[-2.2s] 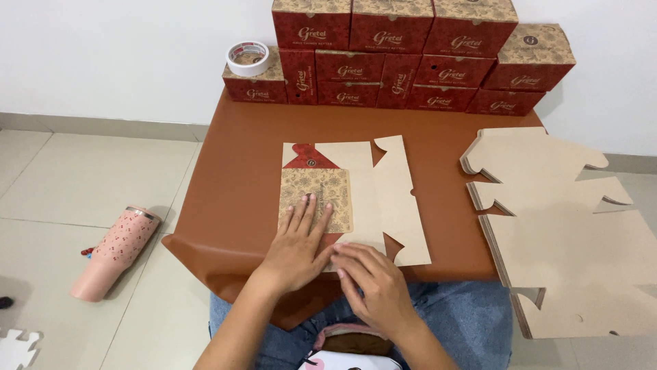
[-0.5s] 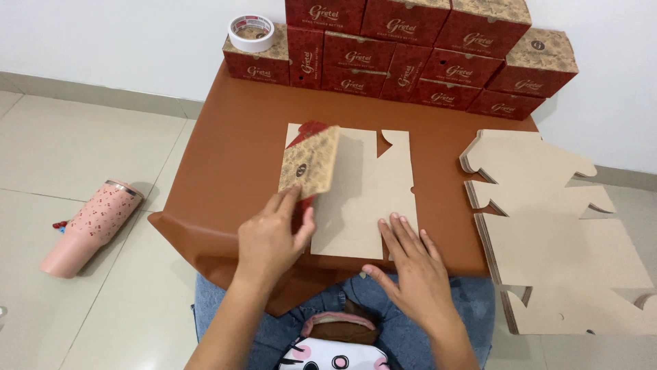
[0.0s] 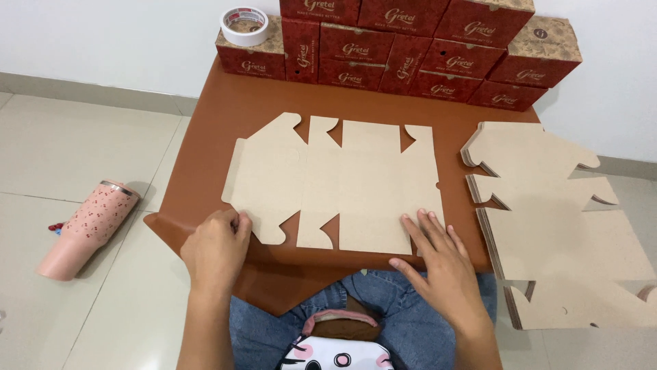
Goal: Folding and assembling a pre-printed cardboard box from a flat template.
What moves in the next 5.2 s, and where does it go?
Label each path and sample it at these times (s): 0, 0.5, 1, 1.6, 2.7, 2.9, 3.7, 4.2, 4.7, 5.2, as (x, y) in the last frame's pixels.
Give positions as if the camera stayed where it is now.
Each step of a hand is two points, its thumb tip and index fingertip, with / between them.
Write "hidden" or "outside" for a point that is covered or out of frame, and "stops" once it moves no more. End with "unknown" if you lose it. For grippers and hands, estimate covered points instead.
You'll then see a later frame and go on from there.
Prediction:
red and tan cardboard box template: (337, 185) (338, 174) (341, 174) (343, 173) (348, 169) (348, 167) (345, 171) (340, 171) stops
left hand: (238, 217)/(238, 234) (337, 214)/(353, 172) (335, 206)/(349, 187) (328, 206)/(348, 185) (376, 207)/(384, 187) (377, 211)/(382, 184) (333, 276)/(340, 192) (311, 209)/(319, 200) (357, 235)/(345, 193) (349, 236)/(327, 193)
right hand: (392, 261)/(405, 218) (402, 208)/(413, 211) (356, 232)/(372, 202) (379, 222)/(398, 198) (425, 228)/(433, 206) (385, 241)/(412, 208) (398, 231)/(400, 208) (400, 232)/(398, 211) (398, 233)/(400, 210) (395, 234)/(401, 207)

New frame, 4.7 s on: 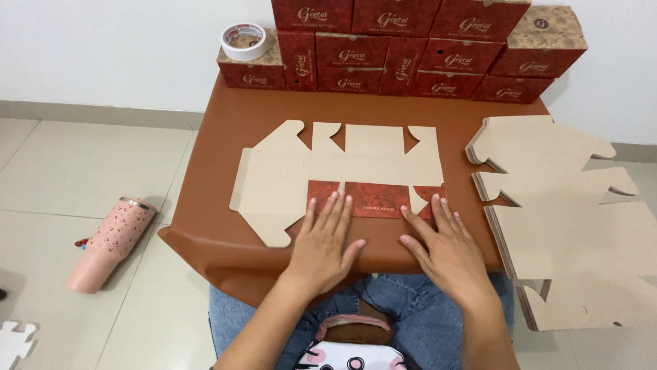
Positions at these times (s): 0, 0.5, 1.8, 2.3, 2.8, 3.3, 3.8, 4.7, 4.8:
red and tan cardboard box template: (341, 177) (340, 178) (308, 181) (305, 175) (293, 178) (291, 179) (287, 182) (278, 186) (277, 186)
left hand: (364, 241)/(351, 199) (356, 242)/(332, 201) (376, 250)/(362, 205) (371, 254)/(366, 209) (367, 258)/(364, 199) (372, 255)/(330, 197) (369, 255)/(329, 199) (369, 263)/(329, 194) (370, 264)/(327, 195)
right hand: (406, 237)/(407, 214) (403, 238)/(408, 211) (387, 267)/(372, 260) (405, 200)/(422, 178) (374, 237)/(379, 206) (369, 214)/(368, 189) (390, 162)/(381, 157) (349, 220)/(340, 199) (351, 208)/(339, 191)

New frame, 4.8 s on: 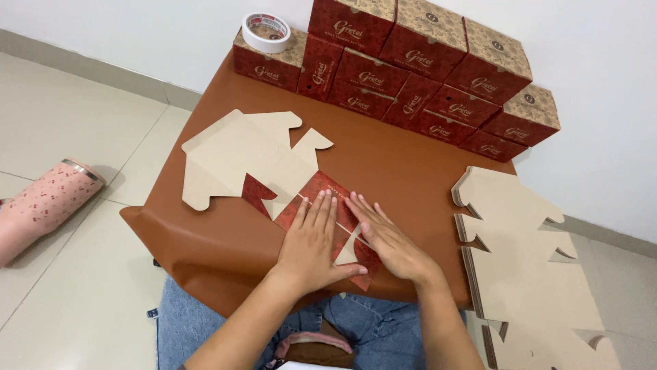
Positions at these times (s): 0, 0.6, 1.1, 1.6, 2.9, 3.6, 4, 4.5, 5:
red and tan cardboard box template: (289, 185) (291, 187) (293, 186) (291, 186) (303, 186) (323, 189) (340, 206) (350, 204) (349, 203)
left hand: (366, 278)/(333, 204) (367, 277)/(333, 206) (361, 265)/(374, 232) (363, 267)/(369, 238) (361, 266)/(354, 208) (324, 230)/(323, 187) (383, 279)/(422, 242) (373, 226)/(373, 227) (375, 227)/(381, 221)
right hand: (365, 221)/(348, 202) (344, 203)/(339, 189) (376, 252)/(380, 218) (335, 146)/(332, 145) (392, 223)/(391, 196) (387, 280)/(393, 279) (441, 266)/(443, 266) (432, 250)/(432, 248) (422, 248)/(420, 241)

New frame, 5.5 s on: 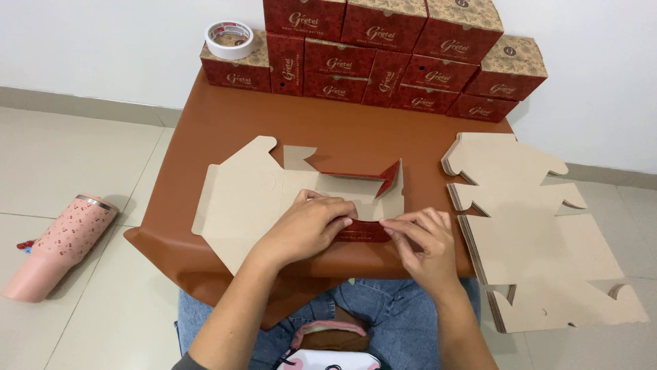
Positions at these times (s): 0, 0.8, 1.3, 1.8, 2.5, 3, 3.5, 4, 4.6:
red and tan cardboard box template: (310, 197) (304, 202) (308, 197) (314, 183) (323, 186) (320, 189) (320, 190) (323, 188) (322, 183)
left hand: (346, 221)/(354, 225) (364, 232)/(355, 222) (351, 233)/(340, 202) (361, 214)/(338, 215) (350, 211)/(341, 222) (350, 217)/(341, 221) (350, 219)/(348, 226) (354, 215)/(356, 211) (360, 216)/(355, 192)
right hand: (388, 226)/(383, 226) (397, 187)/(390, 186) (408, 189)/(410, 173) (381, 229)/(392, 212) (372, 243)/(375, 232) (367, 244)/(371, 231) (364, 237)/(361, 222) (359, 227)/(369, 214) (377, 220)/(381, 222)

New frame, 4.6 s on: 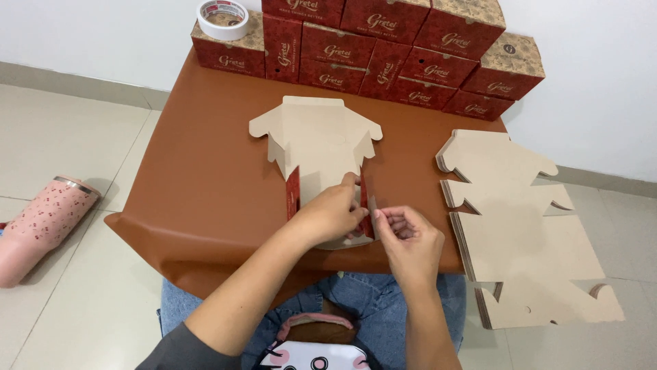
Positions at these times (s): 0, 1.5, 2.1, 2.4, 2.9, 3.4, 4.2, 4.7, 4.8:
red and tan cardboard box template: (322, 175) (324, 202) (337, 198) (335, 198) (337, 196) (336, 195) (335, 191) (330, 191) (328, 188)
left hand: (360, 210)/(355, 185) (307, 287)/(305, 245) (330, 243)/(336, 233) (327, 235)/(328, 236) (328, 234)/(328, 237) (345, 239)/(346, 240) (290, 206)/(309, 180) (283, 238)/(296, 218) (327, 253)/(321, 214)
right hand: (377, 214)/(380, 217) (390, 243)/(390, 232) (376, 250)/(377, 247) (377, 249)/(377, 246) (375, 249)/(376, 245) (372, 251)/(372, 244) (382, 247)/(378, 225) (385, 237)/(369, 217) (377, 232)/(361, 214)

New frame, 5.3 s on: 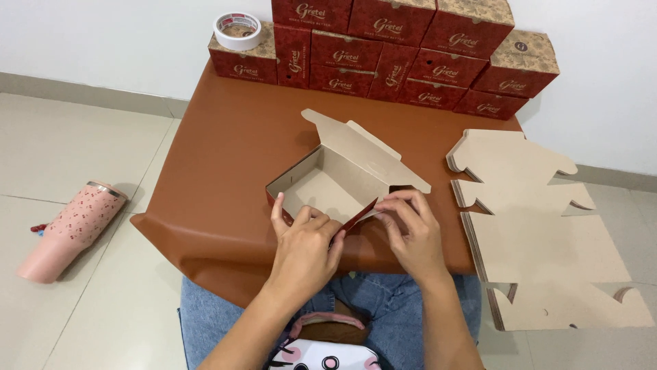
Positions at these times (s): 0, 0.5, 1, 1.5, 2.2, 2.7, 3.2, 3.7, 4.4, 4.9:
red and tan cardboard box template: (339, 185) (338, 184) (338, 184) (340, 182) (345, 181) (351, 172) (354, 174) (351, 196) stops
left hand: (340, 233)/(339, 231) (342, 234)/(341, 232) (344, 235)/(342, 232) (348, 232)/(348, 224) (355, 236)/(351, 224) (257, 99)/(283, 106) (307, 148)/(308, 148) (312, 184)/(299, 138) (307, 189)/(315, 155) (300, 189)/(319, 171)
right hand: (379, 213)/(376, 211) (368, 219)/(367, 213) (373, 212)/(366, 215) (367, 227)/(352, 217) (443, 152)/(424, 144) (436, 130)/(426, 120) (413, 168)/(408, 161) (395, 200)/(404, 177) (393, 208)/(402, 174) (397, 210)/(385, 183)

